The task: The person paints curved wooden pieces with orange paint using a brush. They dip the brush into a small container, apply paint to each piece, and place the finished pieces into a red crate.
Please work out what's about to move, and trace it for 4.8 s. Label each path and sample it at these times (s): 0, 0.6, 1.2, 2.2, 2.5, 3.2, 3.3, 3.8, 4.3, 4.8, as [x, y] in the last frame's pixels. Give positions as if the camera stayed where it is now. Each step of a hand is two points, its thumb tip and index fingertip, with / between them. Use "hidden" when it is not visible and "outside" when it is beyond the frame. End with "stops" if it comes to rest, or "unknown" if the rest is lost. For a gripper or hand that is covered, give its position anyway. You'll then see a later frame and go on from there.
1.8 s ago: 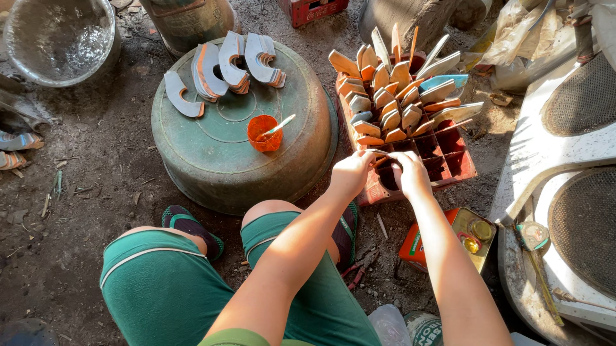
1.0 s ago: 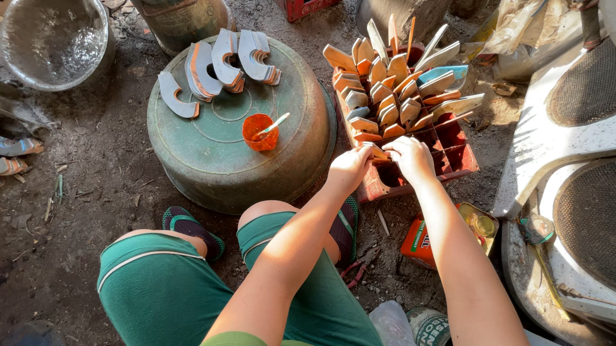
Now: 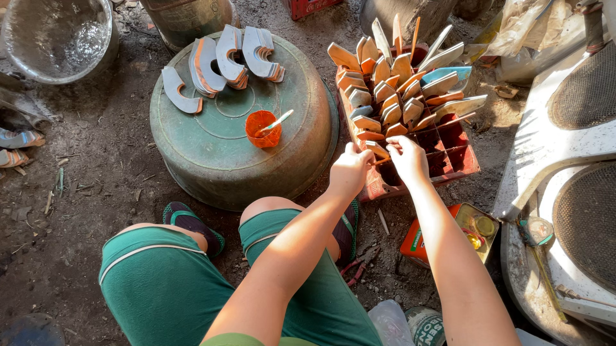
coated orange-edged curved piece: [377, 150] [373, 145] [370, 146] [367, 146] [370, 146] [369, 145] [370, 145] [370, 145] [369, 146] [364, 152]
right hand: [389, 148]/[389, 140] [382, 147]/[381, 141] [382, 143]/[376, 138] [377, 144]/[378, 139] [378, 143]/[378, 138] [380, 144]/[381, 140] [380, 144]/[381, 141] [381, 140]/[386, 134] [385, 140]/[390, 135] [396, 160]/[397, 155]

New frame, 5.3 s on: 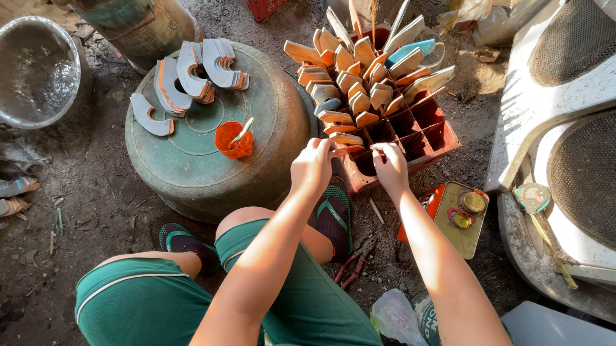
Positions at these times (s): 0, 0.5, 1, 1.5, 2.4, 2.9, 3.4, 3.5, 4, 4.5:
bunch of grey curved pieces: [146, 118] [146, 118] [146, 118] [171, 136] [175, 160] [169, 130] [132, 139] [126, 137] [135, 116] [145, 102]
left hand: [333, 151]/[331, 145] [110, 129]/[101, 120] [186, 209]/[175, 200] [181, 195]/[175, 186] [175, 159]/[166, 159] [138, 146]/[135, 146] [135, 131]/[138, 127] [132, 128]/[136, 122] [150, 119]/[139, 108] [184, 124]/[163, 100]
right hand: [375, 153]/[374, 148] [319, 143]/[318, 137] [194, 164]/[186, 146] [195, 139]/[194, 136] [193, 162]/[195, 162] [193, 157]/[200, 148] [188, 169]/[180, 143] [182, 170]/[169, 137] [170, 124]/[174, 115] [177, 101]/[175, 85]

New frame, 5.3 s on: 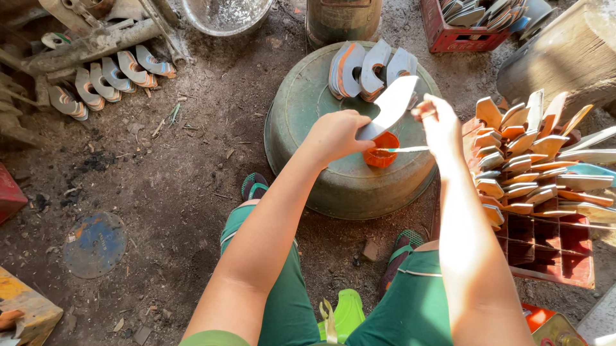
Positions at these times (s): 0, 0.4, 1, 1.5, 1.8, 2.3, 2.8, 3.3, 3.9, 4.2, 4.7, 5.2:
toothbrush used as paint brush: [404, 149] [387, 140] [406, 139] [415, 134] [421, 130] [428, 136] [422, 145] [428, 148] [428, 140] [428, 142] [424, 141] [431, 137]
bunch of grey curved pieces: [390, 106] [377, 120] [391, 143] [392, 145] [401, 144] [371, 97] [363, 115] [371, 117] [380, 121] stops
left hand: [371, 146]/[368, 126] [358, 149]/[351, 138] [393, 179]/[382, 163] [394, 180]/[384, 162] [397, 180]/[390, 161] [348, 134]/[347, 116] [339, 137]/[340, 132] [343, 138]/[347, 134] [349, 143]/[354, 136] [351, 138]/[355, 133] [352, 148]/[357, 138] [348, 145]/[358, 130]
right hand: [411, 111]/[414, 96] [404, 142]/[400, 142] [405, 146]/[408, 143] [407, 140]/[409, 146] [414, 136]/[415, 140] [432, 146]/[433, 142] [434, 150]/[434, 148] [432, 152]/[436, 148] [422, 147]/[424, 141] [422, 145]/[425, 140] [418, 141]/[422, 136] [424, 143]/[426, 134]

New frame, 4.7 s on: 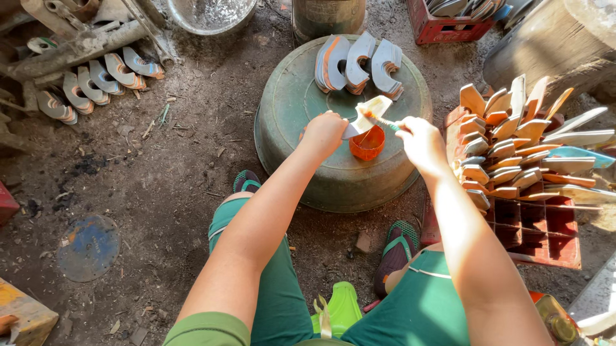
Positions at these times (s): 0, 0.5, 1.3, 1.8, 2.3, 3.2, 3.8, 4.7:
toothbrush used as paint brush: [385, 121] [392, 118] [396, 118] [396, 114] [378, 128] [386, 121] [408, 110] [393, 108]
bunch of grey curved pieces: [367, 116] [365, 113] [362, 110] [359, 103] [357, 109] [367, 126] [369, 115] [355, 95]
left hand: [337, 140]/[341, 131] [334, 138]/[342, 123] [335, 137]/[336, 128] [338, 135]/[336, 126] [331, 138]/[333, 127] [332, 138]/[340, 133] [339, 138]/[345, 127] [339, 127]/[337, 110]
right hand: [401, 130]/[404, 124] [407, 131]/[408, 122] [411, 132]/[410, 125] [409, 128]/[411, 120] [395, 134]/[396, 125] [405, 132]/[405, 124] [418, 122]/[418, 114] [406, 129]/[402, 125]

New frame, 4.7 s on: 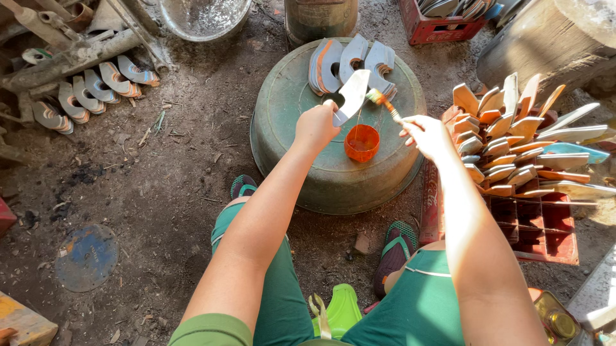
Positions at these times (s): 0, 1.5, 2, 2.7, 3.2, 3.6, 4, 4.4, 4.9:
toothbrush used as paint brush: [391, 109] [389, 111] [409, 106] [416, 103] [411, 115] [377, 117] [385, 129] [375, 128] [374, 142]
bunch of grey curved pieces: [352, 96] [359, 99] [371, 106] [363, 108] [351, 86] [342, 96] [322, 93] [333, 104] [331, 100]
left hand: [337, 128]/[334, 111] [343, 131]/[337, 102] [345, 135]/[347, 118] [332, 135]/[337, 119] [348, 117]/[344, 109] [333, 111]/[338, 112] [309, 91]/[321, 99] [322, 99]/[332, 109] [323, 98]/[331, 106]
right hand: [404, 130]/[400, 126] [400, 121]/[404, 116] [417, 116]/[420, 111] [430, 117]/[433, 112] [425, 120]/[425, 119] [397, 128]/[391, 131] [399, 134]/[400, 133] [395, 135]/[390, 135] [390, 137]/[393, 139]

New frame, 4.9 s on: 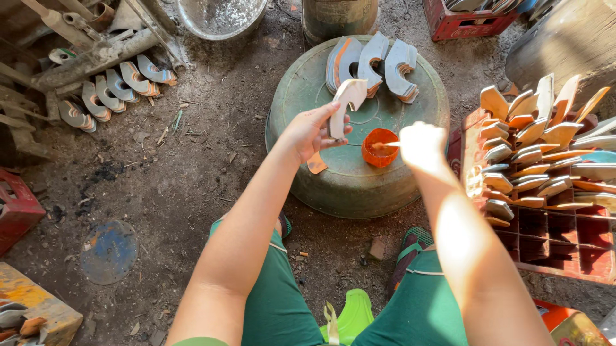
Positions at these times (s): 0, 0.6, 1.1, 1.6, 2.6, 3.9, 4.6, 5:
toothbrush used as paint brush: [391, 144] [411, 128] [419, 112] [432, 104] [418, 104] [418, 128] [417, 133] [440, 117]
bunch of grey curved pieces: [345, 104] [350, 106] [367, 103] [378, 105] [372, 104] [352, 89] [359, 93] [364, 86]
left hand: [336, 103]/[344, 110] [343, 108]/[353, 113] [350, 116]/[365, 116] [358, 116]/[375, 118] [353, 112]/[370, 114] [335, 101]/[350, 103] [342, 103]/[358, 104] [344, 100]/[361, 99]
right hand: [408, 139]/[411, 141] [432, 134]/[431, 139] [435, 135]/[432, 131] [436, 128]/[439, 122] [421, 121]/[426, 116] [433, 133]/[434, 133] [437, 132]/[440, 135] [460, 133]/[462, 127]

